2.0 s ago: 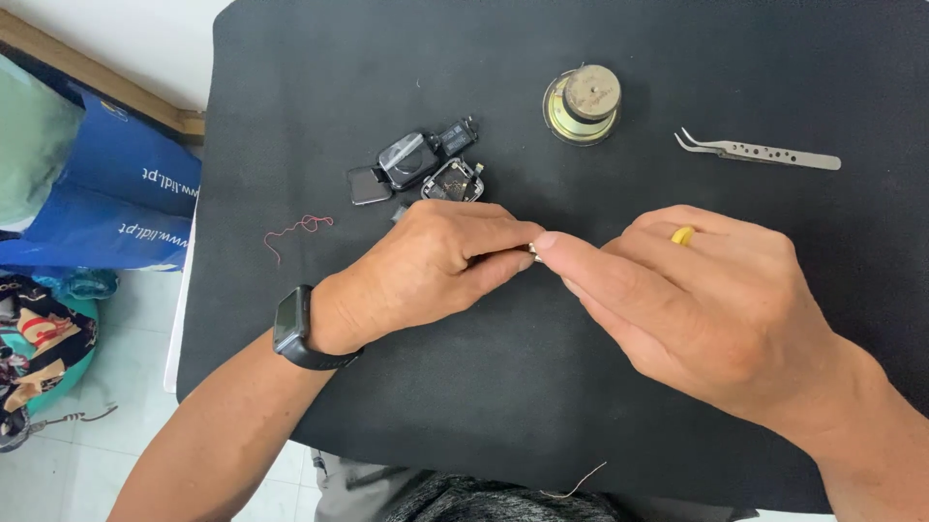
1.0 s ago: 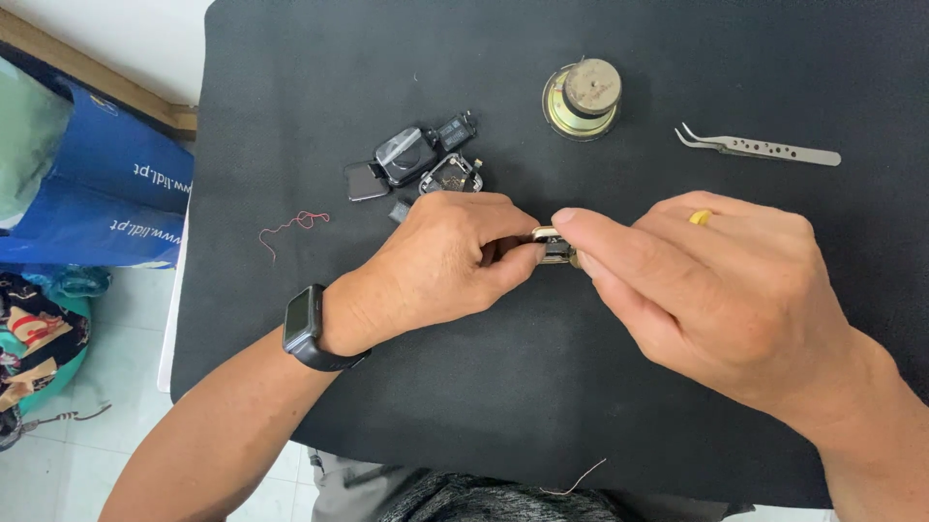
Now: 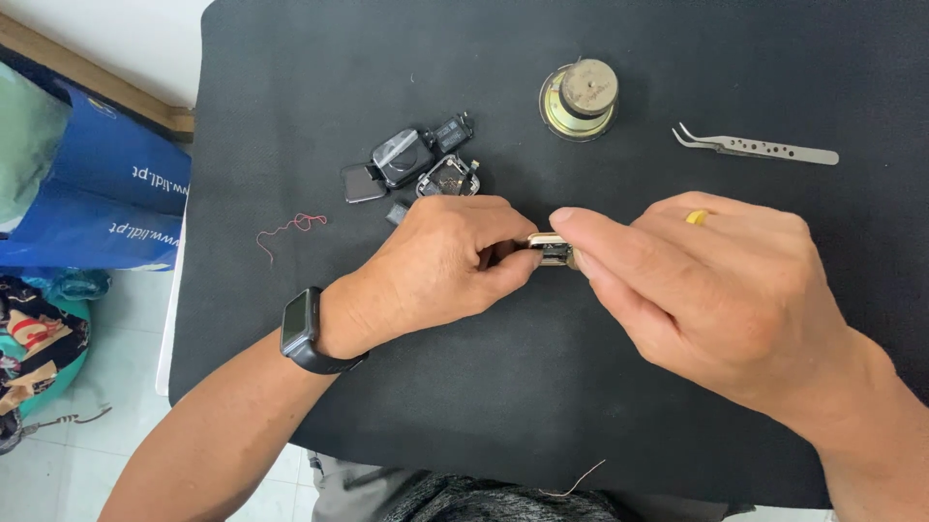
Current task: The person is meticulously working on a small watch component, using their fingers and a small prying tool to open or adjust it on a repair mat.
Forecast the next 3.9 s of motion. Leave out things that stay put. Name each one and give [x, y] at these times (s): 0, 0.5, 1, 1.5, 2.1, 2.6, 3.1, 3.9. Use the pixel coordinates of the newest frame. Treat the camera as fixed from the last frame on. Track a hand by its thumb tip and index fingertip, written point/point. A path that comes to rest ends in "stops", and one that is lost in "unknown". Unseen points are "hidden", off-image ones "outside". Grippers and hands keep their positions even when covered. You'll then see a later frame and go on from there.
left hand: [527, 247]/[514, 265] [525, 248]/[509, 268] [528, 248]/[522, 264] [530, 248]/[521, 261] [529, 246]/[519, 264] [547, 260]/[560, 252] [542, 255]/[539, 257] [538, 251]/[516, 263]
right hand: [599, 228]/[575, 220] [585, 236]/[558, 227] [603, 225]/[574, 220] [604, 227]/[572, 221] [579, 233]/[571, 237] [585, 245]/[530, 215] [573, 245]/[536, 238] [591, 258]/[488, 222]

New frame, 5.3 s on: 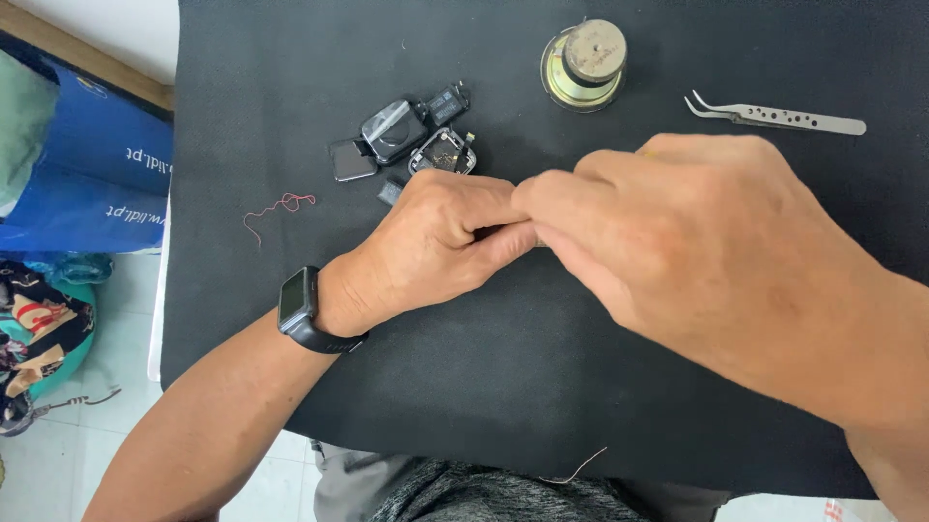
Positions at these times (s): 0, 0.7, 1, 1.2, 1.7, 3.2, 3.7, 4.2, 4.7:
left hand: [544, 228]/[516, 244] [542, 228]/[548, 233] [543, 227]/[559, 226] [543, 229]/[561, 218] [541, 233]/[570, 206] [540, 226]/[551, 233] [539, 222]/[537, 237] [540, 225]/[508, 244] [540, 226]/[550, 222]
right hand: [567, 199]/[589, 241] [593, 219]/[579, 250] [585, 210]/[558, 230] [584, 208]/[575, 241] [592, 229]/[547, 250] [573, 217]/[477, 193] [565, 203]/[528, 198] [584, 213]/[499, 190] [576, 221]/[521, 196]

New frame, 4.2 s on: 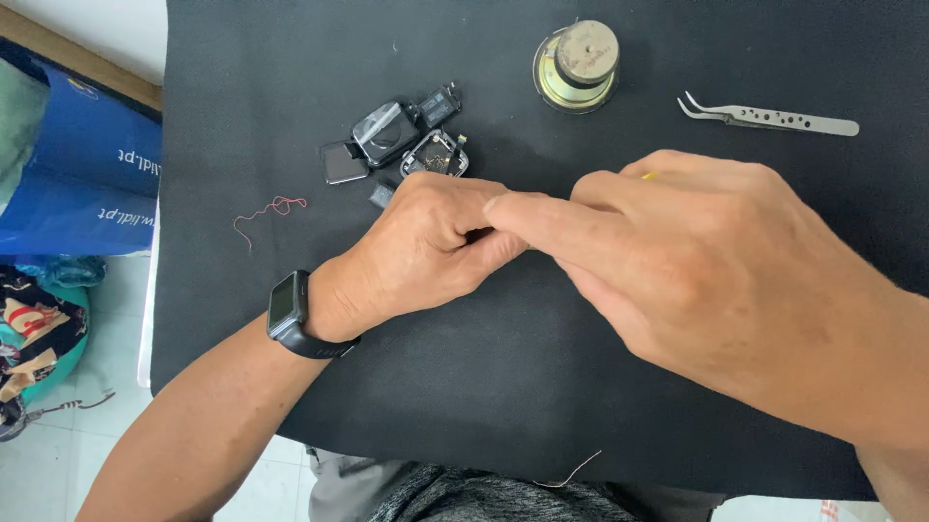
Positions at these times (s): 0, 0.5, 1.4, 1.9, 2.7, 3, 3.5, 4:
small gold smartwatch case: [536, 245] [538, 246] [540, 234] [539, 233] [543, 227] [539, 225] [538, 226] [529, 226]
left hand: [536, 228]/[503, 247] [536, 229]/[546, 226] [502, 233]/[504, 239] [506, 240]/[517, 231] [521, 230]/[536, 220] stops
right hand: [579, 218]/[493, 195] [571, 226]/[515, 201] [668, 184]/[621, 163] [576, 242]/[568, 228] [770, 154]/[741, 97] [670, 142]/[666, 107] [574, 241]/[572, 224] [558, 244]/[554, 215]

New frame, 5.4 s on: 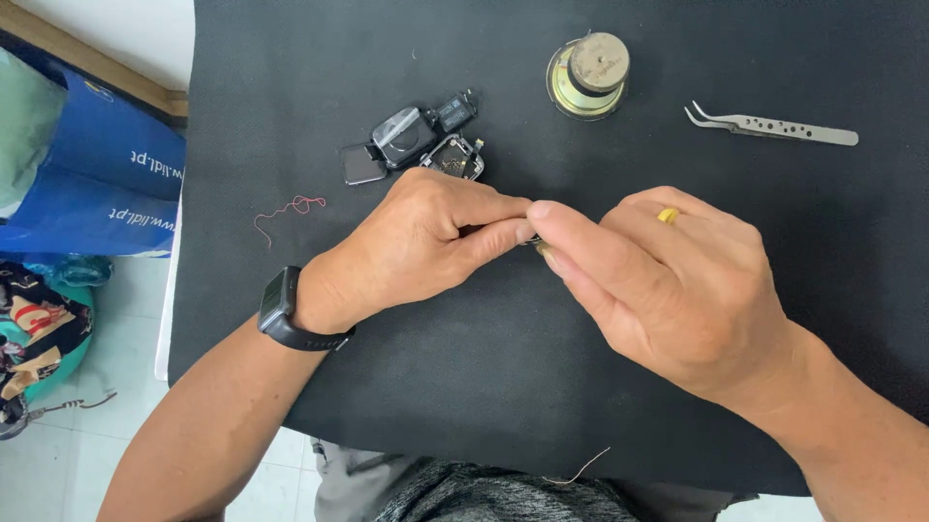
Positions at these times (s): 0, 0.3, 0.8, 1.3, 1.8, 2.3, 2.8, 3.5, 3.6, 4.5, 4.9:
brass precision screwdriver: [543, 248] [545, 248] [546, 247] [534, 245] [523, 243] hidden hidden hidden hidden hidden hidden
left hand: [533, 231]/[550, 218] [532, 230]/[549, 220] [533, 230]/[548, 223] [505, 222]/[482, 252] [521, 229]/[529, 240] [524, 226]/[534, 237] [510, 220]/[539, 237] [529, 216]/[482, 255] [526, 219]/[513, 248] [515, 218]/[491, 255] [525, 211]/[459, 240]
right hand: [558, 232]/[548, 211] [561, 233]/[555, 213] [557, 231]/[548, 212] [559, 228]/[450, 202] [557, 222]/[479, 203] [514, 241]/[497, 234] [548, 252]/[472, 244] [534, 256]/[477, 260] [516, 226]/[526, 229] [532, 241]/[461, 205] [523, 224]/[530, 225]

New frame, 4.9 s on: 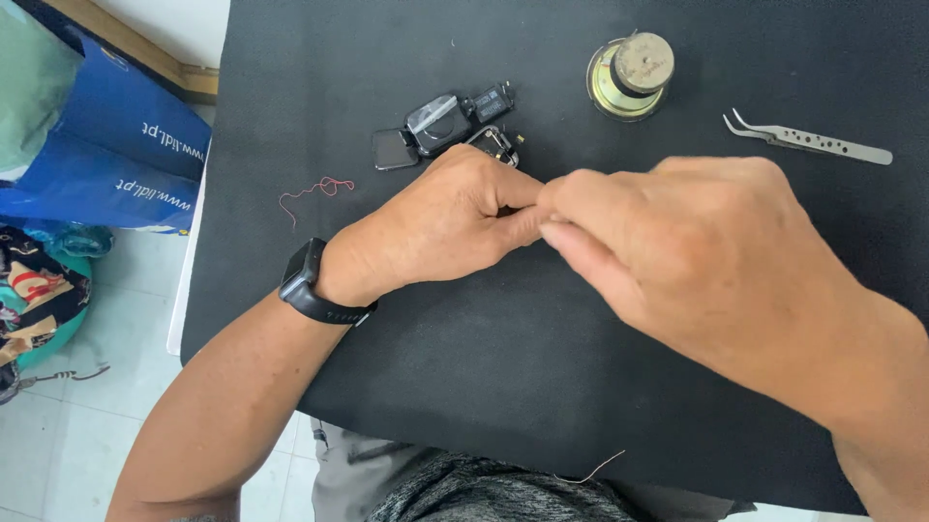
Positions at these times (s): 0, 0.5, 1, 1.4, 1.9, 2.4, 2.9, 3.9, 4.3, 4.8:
left hand: [565, 207]/[493, 232] [534, 214]/[493, 234] [565, 216]/[532, 249] [575, 227]/[574, 236] [571, 211]/[518, 247] [547, 219]/[536, 253] [529, 214]/[520, 244] [525, 215]/[534, 254] [558, 216]/[512, 245] [565, 212]/[506, 244]
right hand: [562, 219]/[572, 221] [588, 248]/[501, 190] [572, 235]/[531, 203] [577, 247]/[515, 234] [565, 233]/[539, 217] [577, 252]/[515, 229] [572, 221]/[511, 191] [585, 246]/[519, 239] [575, 217]/[506, 200] [573, 214]/[541, 215]

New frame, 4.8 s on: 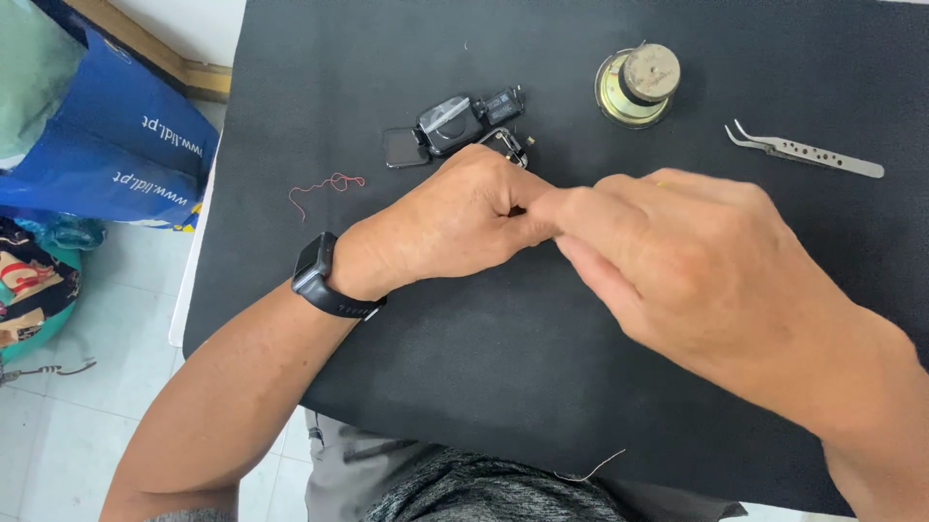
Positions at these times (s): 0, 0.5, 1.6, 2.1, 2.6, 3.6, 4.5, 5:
brass precision screwdriver: hidden hidden hidden hidden [721, 185] [777, 117] [656, 236] [644, 239]
left hand: [571, 213]/[512, 243] [542, 211]/[506, 237] [539, 213]/[492, 227] [558, 217]/[541, 240] [582, 228]/[581, 234] [571, 219]/[583, 219] [583, 223]/[613, 197] [578, 224]/[611, 194]
right hand: [581, 214]/[550, 214] [565, 203]/[567, 225] [571, 219]/[532, 201] [583, 222]/[565, 208] [731, 154]/[735, 113] [750, 198]/[766, 61] [614, 235]/[603, 214] [616, 234]/[603, 223]

